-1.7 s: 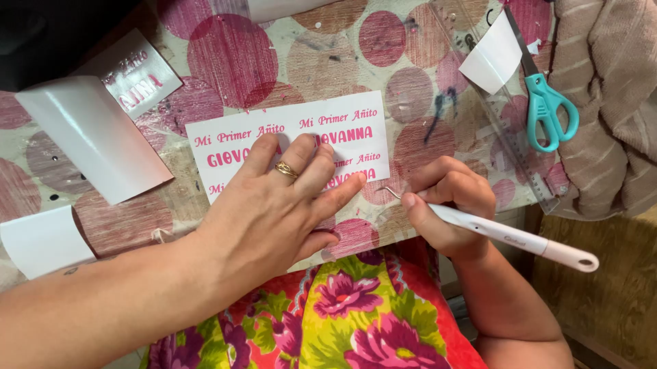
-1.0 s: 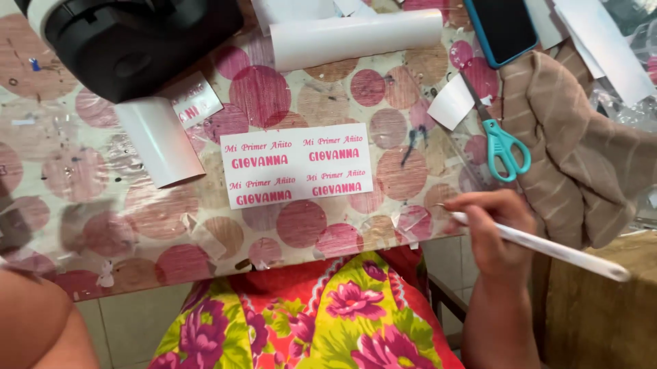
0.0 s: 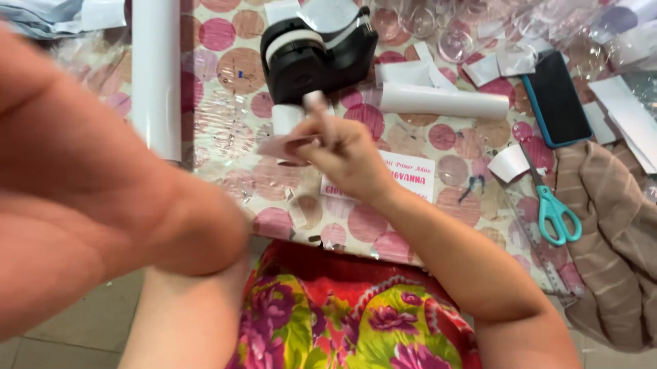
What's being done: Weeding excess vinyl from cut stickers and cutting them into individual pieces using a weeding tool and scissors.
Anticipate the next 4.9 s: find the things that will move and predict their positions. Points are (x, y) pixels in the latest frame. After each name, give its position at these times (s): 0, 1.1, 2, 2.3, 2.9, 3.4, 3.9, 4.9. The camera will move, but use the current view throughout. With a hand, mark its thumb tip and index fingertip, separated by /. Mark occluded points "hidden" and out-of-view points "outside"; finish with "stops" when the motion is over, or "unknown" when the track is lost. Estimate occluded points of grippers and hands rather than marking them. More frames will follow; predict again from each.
white weeding tool: (322, 118) (435, 287) (541, 189) stops
teal-handled scissors: (547, 199) (547, 199) (541, 200) (546, 205) (538, 234) (479, 214) (496, 199) (428, 182)
white sticker sheet with pink lettering: (395, 178) (395, 178) (377, 175) (374, 173) (390, 172) (377, 179) stops
small white backing paper: (282, 147) (345, 208) (196, 122) stops
curled white backing sheet: (286, 121) (286, 121) (286, 121) (286, 121) (286, 121) (287, 141) stops
left hand: (333, 168)/(277, 46) (320, 204)/(317, 207) (349, 183)/(361, 136) (347, 192)/(345, 144) (369, 142)/(360, 162) (265, 124)/(287, 114) (171, 181)/(171, 189) (326, 178)/(312, 182)
right hand: (291, 151)/(281, 142) (398, 238)/(403, 235) (551, 231)/(562, 224) (556, 234)/(565, 229) (515, 271)/(527, 246) (468, 242)/(464, 227) (477, 228)/(471, 221) (414, 213)/(422, 191)

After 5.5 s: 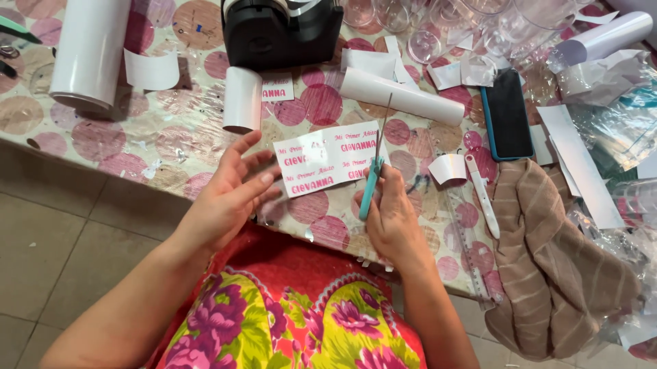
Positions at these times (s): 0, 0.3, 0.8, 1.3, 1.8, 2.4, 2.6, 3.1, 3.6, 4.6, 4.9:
teal-handled scissors: (375, 169) (379, 181) (353, 235) (355, 230) (355, 233) (356, 227) (356, 219) (425, 239) (389, 210) (405, 230) (399, 224)
white sticker sheet with pink lettering: (331, 159) (332, 155) (337, 153) (345, 175) (348, 180) (348, 186) (349, 193) (329, 196) (344, 203) (360, 212) (366, 209)
left hand: (271, 180)/(258, 131) (306, 181)/(311, 150) (301, 184)/(298, 141) (312, 204)/(310, 161) (313, 208)/(312, 165) (315, 211)/(318, 168) (316, 216)/(321, 173) (322, 223)/(319, 168) (327, 231)/(341, 194) (347, 241)/(362, 198) (344, 240)/(363, 203)
right hand: (361, 194)/(372, 174) (364, 200)/(374, 181) (358, 271)/(343, 277) (354, 266)/(344, 271) (355, 271)/(345, 274) (348, 258)/(345, 272) (350, 249)/(344, 266) (360, 238)/(392, 215) (342, 220)/(376, 199) (360, 232)/(398, 214) (356, 227)/(389, 211)

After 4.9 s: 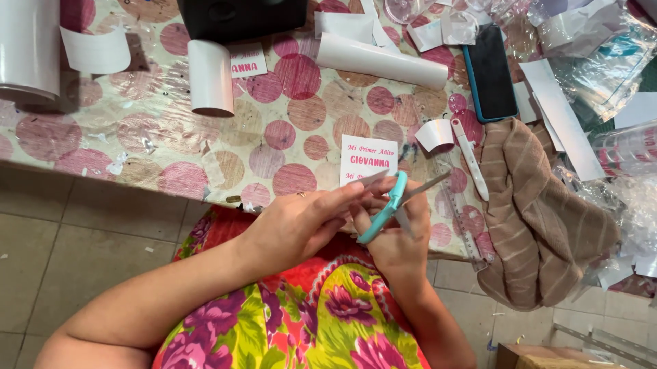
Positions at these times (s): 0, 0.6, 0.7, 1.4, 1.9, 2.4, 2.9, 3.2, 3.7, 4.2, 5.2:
teal-handled scissors: (395, 200) (490, 259) (442, 262) (373, 250) (366, 250) (376, 246) (408, 248) (415, 241) (426, 235) (467, 196) (397, 240)
white sticker sheet with pink lettering: (361, 188) (324, 167) (328, 167) (330, 203) (336, 216) (334, 202) (349, 111) (353, 92) stops
pink Giovanna sticker: hidden hidden hidden hidden hidden (361, 166) (366, 108) stops
pink Giovanna sticker: (369, 161) (369, 161) (369, 161) (369, 161) (369, 161) (369, 161) (369, 161) (369, 161) (378, 165) (418, 173) (374, 198)
left hand: (341, 222)/(359, 183) (313, 196)/(322, 152) (311, 195)/(321, 149) (312, 216)/(343, 183) (320, 228)/(351, 195) (317, 194)/(357, 157) (343, 105)/(347, 82) (345, 94)/(333, 62) (351, 169)/(357, 141) (377, 163)/(365, 106) (333, 204)/(357, 197)
right hand: (351, 207)/(384, 187) (454, 264)/(469, 254) (428, 284)/(426, 270) (380, 287)/(405, 284) (369, 284)/(390, 288) (376, 281)/(395, 287) (405, 278)/(409, 288) (406, 271)/(406, 277) (413, 265)/(411, 269) (389, 202)/(436, 171) (396, 277)/(404, 279)

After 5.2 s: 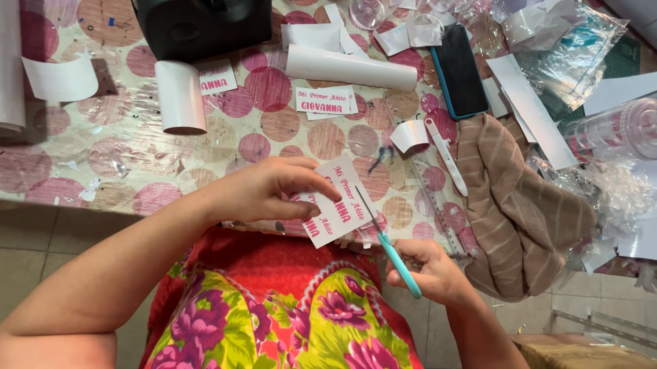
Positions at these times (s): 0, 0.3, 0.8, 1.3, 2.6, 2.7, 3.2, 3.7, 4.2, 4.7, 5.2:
teal-handled scissors: (384, 240) (382, 242) (387, 250) (464, 243) (372, 223) (372, 223) (370, 216) (361, 215) (364, 213) (423, 217) (415, 216)
pink Giovanna sticker: (337, 202) (337, 205) (351, 238) (415, 215) (377, 163) (377, 163) (375, 170) (348, 179) (337, 184) (344, 201) (344, 201)
left hand: (314, 210)/(338, 201) (316, 214)/(339, 204) (335, 239)/(356, 232) (382, 231)/(403, 206) (355, 181)/(359, 148) (356, 181)/(359, 148) (355, 191)/(361, 156) (344, 202)/(346, 164) (343, 202)/(345, 162) (310, 108)/(297, 86) (298, 100)/(295, 88)
right hand: (385, 277)/(394, 278) (380, 274)/(392, 280) (379, 277)/(381, 280) (435, 246)/(428, 230) (361, 255)/(356, 257) (361, 255)/(357, 258) (356, 246)/(354, 254) (343, 236)/(341, 251) (356, 238)/(352, 257) (404, 244)/(395, 251) (398, 243)/(391, 248)

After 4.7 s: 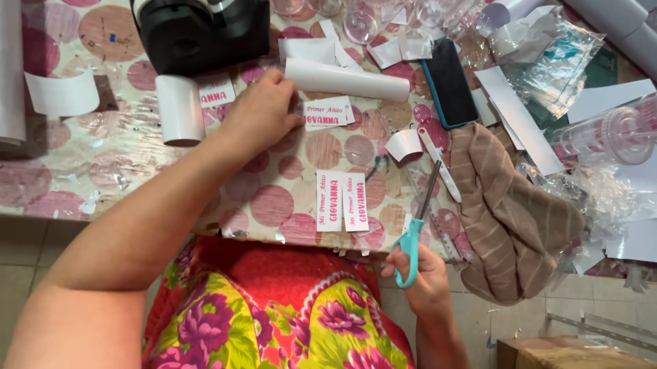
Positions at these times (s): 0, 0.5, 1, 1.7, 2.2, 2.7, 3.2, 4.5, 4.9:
teal-handled scissors: (415, 228) (408, 226) (419, 213) (425, 213) (425, 213) (425, 213) (425, 213) (434, 240) (406, 276)
white sticker sheet with pink lettering: (325, 113) (320, 108) (355, 130) (391, 184) (389, 195) (350, 208) (334, 153) stops
pink Giovanna sticker: (348, 116) (348, 116) (348, 116) (348, 116) (348, 116) (348, 116) (335, 112) (337, 117) (387, 194)
left hand: (303, 121)/(290, 99) (292, 113)/(288, 102) (325, 145)/(333, 127) (369, 196)/(371, 158) (359, 204)/(369, 179) (328, 209)/(337, 203) (317, 111)/(299, 100) (338, 123)/(346, 119) (373, 187)/(378, 186)
right hand: (397, 254)/(388, 261) (391, 253)/(384, 258) (427, 236)/(437, 233) (408, 216)/(415, 203) (424, 240)/(426, 245) (462, 298)/(469, 288) (444, 241)/(446, 232) (422, 264)/(429, 247) (400, 304)/(379, 288)

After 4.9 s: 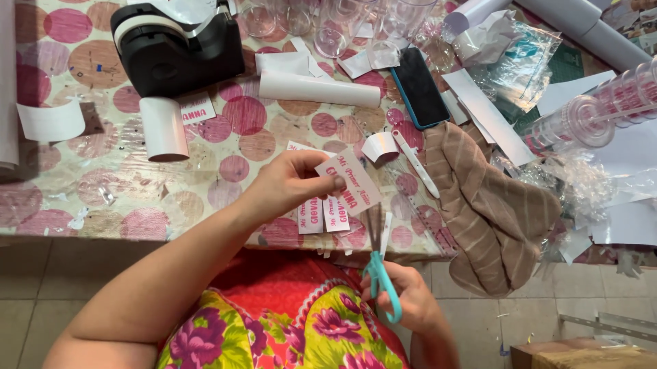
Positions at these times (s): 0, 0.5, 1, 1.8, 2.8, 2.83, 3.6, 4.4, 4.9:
teal-handled scissors: (376, 260) (375, 267) (378, 269) (437, 273) (424, 200) (424, 200) (424, 200) (424, 200) hidden
pink Giovanna sticker: (349, 182) (345, 212) (350, 215) (370, 272) (325, 260) (320, 258) (301, 133) stops
curled white backing sheet: (163, 128) (163, 128) (163, 128) (163, 128) (163, 128) (163, 128) (155, 124) (159, 158) (38, 76)
left hand: (343, 181)/(348, 180) (344, 209)/(312, 204) (346, 215)/(337, 217) (368, 269)/(354, 264) (301, 260)/(310, 256) (300, 263)/(309, 257) (171, 168)/(156, 131) (147, 171)/(135, 135) (72, 128)/(63, 80)
right hand: (382, 295)/(365, 284) (375, 299)/(371, 297) (371, 301)/(378, 305) (422, 290)/(419, 286) (341, 281)/(347, 243) (342, 268)/(346, 246) (327, 119)/(321, 109) (315, 149)/(320, 140) (339, 107)/(334, 76)

